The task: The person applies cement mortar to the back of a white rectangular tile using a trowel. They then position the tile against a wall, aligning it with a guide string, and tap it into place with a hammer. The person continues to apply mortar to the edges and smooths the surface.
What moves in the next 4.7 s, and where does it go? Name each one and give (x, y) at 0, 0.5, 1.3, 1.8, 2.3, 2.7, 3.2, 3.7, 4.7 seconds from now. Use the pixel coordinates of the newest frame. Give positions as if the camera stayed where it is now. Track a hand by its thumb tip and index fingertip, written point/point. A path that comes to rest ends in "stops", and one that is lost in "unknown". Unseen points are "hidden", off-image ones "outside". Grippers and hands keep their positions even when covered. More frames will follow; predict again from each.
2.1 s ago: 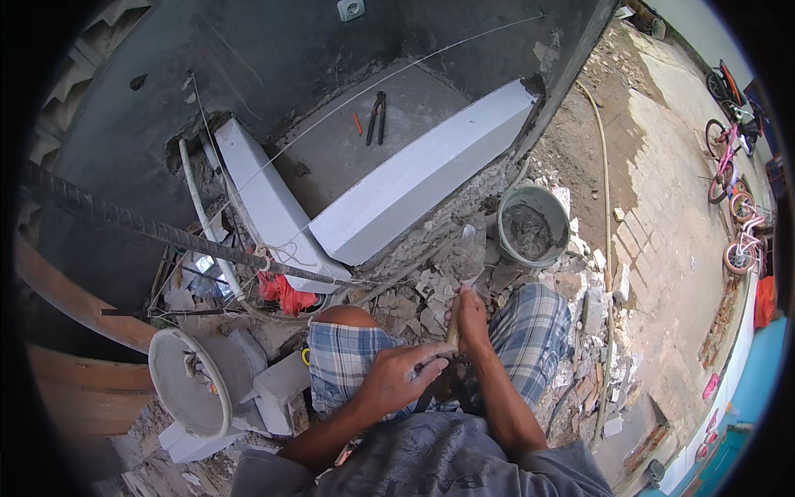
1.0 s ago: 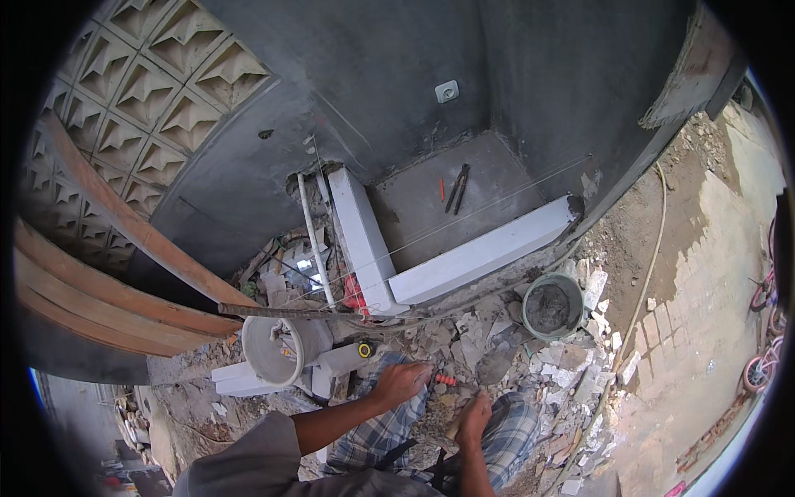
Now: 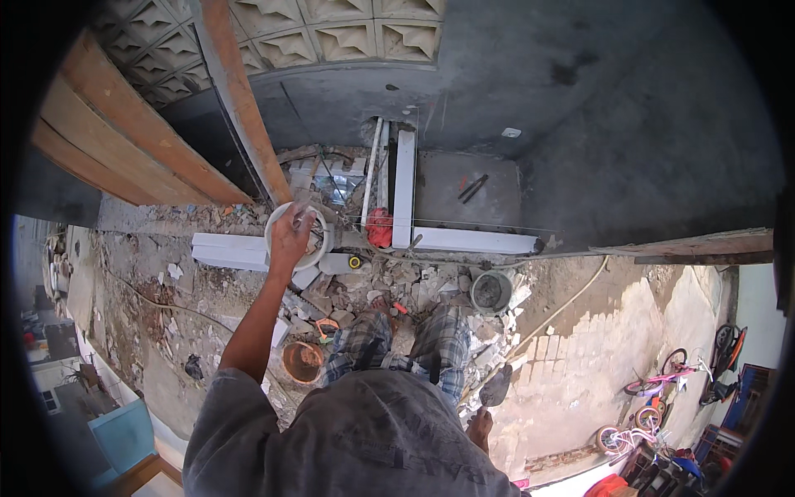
metal mortar trowel with wooden handle: (494, 390) (547, 245) (498, 174) (467, 207) (436, 222) (429, 230) (430, 232) (456, 226) (467, 228)
left hand: (312, 215)/(306, 203) (438, 53)/(448, 10) (412, 293)/(402, 283) (389, 298)/(378, 291) (382, 305)/(371, 300) (379, 311)/(369, 307) stops
right hand: (485, 405)/(477, 408) (550, 271)/(543, 276) (511, 180)/(515, 186) (481, 213)/(485, 217) (449, 223)/(452, 223) (443, 233)/(446, 231) (444, 233)/(444, 232) (471, 229)/(472, 227) (481, 229)/(482, 227)

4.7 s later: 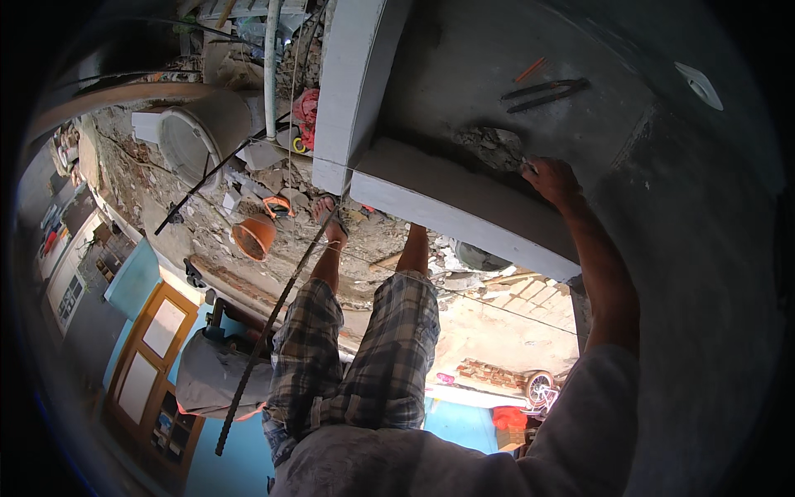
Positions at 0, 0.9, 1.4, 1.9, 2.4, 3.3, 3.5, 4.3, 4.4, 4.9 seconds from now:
metal mortar trowel with wooden handle: (502, 150) (496, 161) (507, 140) (516, 279) (379, 347) (224, 279) (236, 247) (362, 301) (387, 319) (451, 375)
left hand: (334, 204)/(323, 193) (324, 204)/(325, 193) (345, 229)/(338, 215) unknown
right hand: (523, 170)/(529, 162) (517, 184)/(521, 175) (532, 170)/(539, 166) (502, 344)/(496, 321) (394, 379)/(399, 371) (245, 309)/(246, 294) (251, 264)/(250, 252) (365, 334)/(385, 328) (389, 351)/(406, 347) (429, 409)/(433, 400)

